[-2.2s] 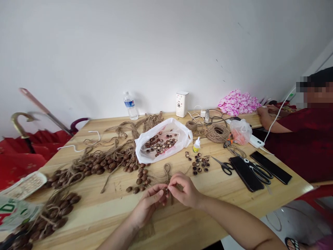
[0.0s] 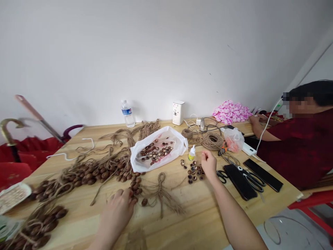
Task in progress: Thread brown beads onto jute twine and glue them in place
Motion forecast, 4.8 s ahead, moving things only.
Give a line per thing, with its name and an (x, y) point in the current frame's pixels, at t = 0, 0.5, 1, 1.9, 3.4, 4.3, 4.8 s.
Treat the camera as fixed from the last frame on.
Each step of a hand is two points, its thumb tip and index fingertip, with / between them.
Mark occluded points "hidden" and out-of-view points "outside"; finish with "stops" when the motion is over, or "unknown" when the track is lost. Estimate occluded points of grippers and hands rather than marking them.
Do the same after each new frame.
glue bottle with yellow label: (192, 153) (192, 153) (192, 153) (192, 153) (172, 179) (174, 167) (174, 167)
brown bead half shell: hidden hidden (201, 169) hidden (166, 195) stops
left hand: (133, 196)/(133, 196) (177, 234)/(174, 245) (183, 235)/(179, 242) (171, 195)/(173, 196) (164, 194)/(166, 189) stops
right hand: (203, 154)/(200, 152) (199, 163)/(196, 163) (202, 172)/(197, 169) (177, 185)/(175, 180) (165, 190)/(168, 174) (169, 166)/(173, 164) (168, 169)/(172, 165)

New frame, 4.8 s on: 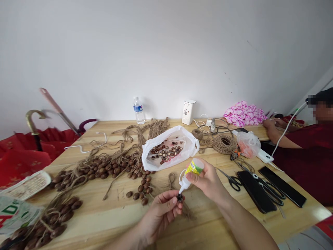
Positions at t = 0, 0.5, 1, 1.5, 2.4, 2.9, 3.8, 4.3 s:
glue bottle with yellow label: (192, 172) (192, 173) (192, 176) (194, 177) (190, 186) (195, 170) (193, 172) (193, 172)
right hand: (185, 174)/(188, 169) (185, 176)/(190, 171) (184, 184)/(191, 174) (187, 188)/(187, 175) (185, 195)/(186, 179) (192, 168)/(191, 165) (188, 172)/(190, 168) (188, 172)/(191, 168)

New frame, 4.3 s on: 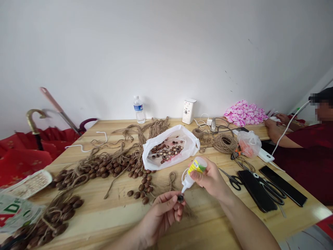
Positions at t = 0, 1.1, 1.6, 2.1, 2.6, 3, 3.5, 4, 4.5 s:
glue bottle with yellow label: (194, 172) (194, 175) (193, 178) (193, 179) (192, 179) (192, 180) (193, 180) (196, 178) (195, 183)
right hand: (189, 171)/(192, 167) (190, 183)/(191, 172) (189, 187)/(189, 175) (189, 189)/(188, 175) (190, 190)/(187, 176) (190, 191)/(187, 177) (192, 192)/(188, 177) (192, 192)/(189, 175) (193, 202)/(188, 180)

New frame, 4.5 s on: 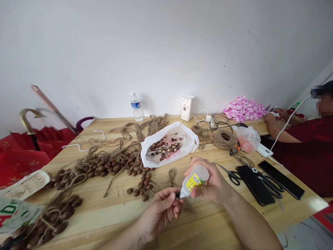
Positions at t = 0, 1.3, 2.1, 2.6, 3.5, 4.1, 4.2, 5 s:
glue bottle with yellow label: (194, 180) (196, 179) (195, 182) (195, 181) (196, 180) (197, 179) (197, 179) (216, 155)
right hand: (192, 199)/(187, 177) (195, 196)/(189, 175) (194, 203)/(187, 178) (194, 201)/(188, 176) (193, 200)/(189, 175) (194, 199)/(190, 175) (195, 200)/(190, 175) (223, 155)/(215, 146)

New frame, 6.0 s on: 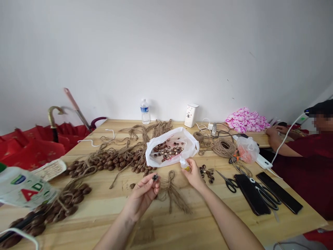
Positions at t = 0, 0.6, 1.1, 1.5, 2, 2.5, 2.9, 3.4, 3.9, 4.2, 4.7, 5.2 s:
brown bead half shell: (155, 177) (154, 178) (167, 192) (162, 191) (168, 194) (164, 189) (164, 193) (166, 195) (167, 195) (167, 195) (168, 196) (169, 197)
left hand: (155, 180)/(157, 175) (153, 180)/(155, 175) (165, 192)/(167, 188) (161, 193)/(161, 188) (167, 196)/(167, 191) (163, 190)/(164, 188) (165, 194)/(165, 192) (166, 195)/(167, 192) (168, 198)/(169, 194) (168, 197)/(167, 193) (169, 200)/(171, 194) (170, 201)/(171, 195)
right hand: (183, 169)/(185, 161) (185, 172)/(188, 162) (189, 182)/(186, 183) (179, 201)/(175, 204) (178, 212)/(176, 205) (172, 211)/(168, 211) (172, 201)/(171, 204) (172, 190)/(172, 191) (171, 192)/(170, 194) (171, 191)/(171, 194) (171, 194)/(170, 195) (171, 196)/(170, 195)

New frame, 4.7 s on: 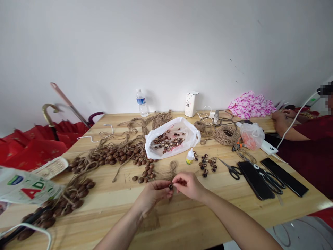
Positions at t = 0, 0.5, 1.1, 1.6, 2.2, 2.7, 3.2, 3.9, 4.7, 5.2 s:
brown bead half shell: (204, 175) (204, 175) (204, 175) (204, 175) (206, 175) (182, 189) (180, 187) (176, 189) (176, 186) (176, 185)
right hand: (174, 184)/(173, 185) (175, 186)/(173, 185) (177, 186)/(177, 186) (212, 159)/(209, 159) (208, 178)/(203, 175) (182, 194)/(179, 189) (182, 193)/(178, 187) (177, 192)/(176, 191) (175, 191)/(179, 187) (174, 191)/(177, 186)

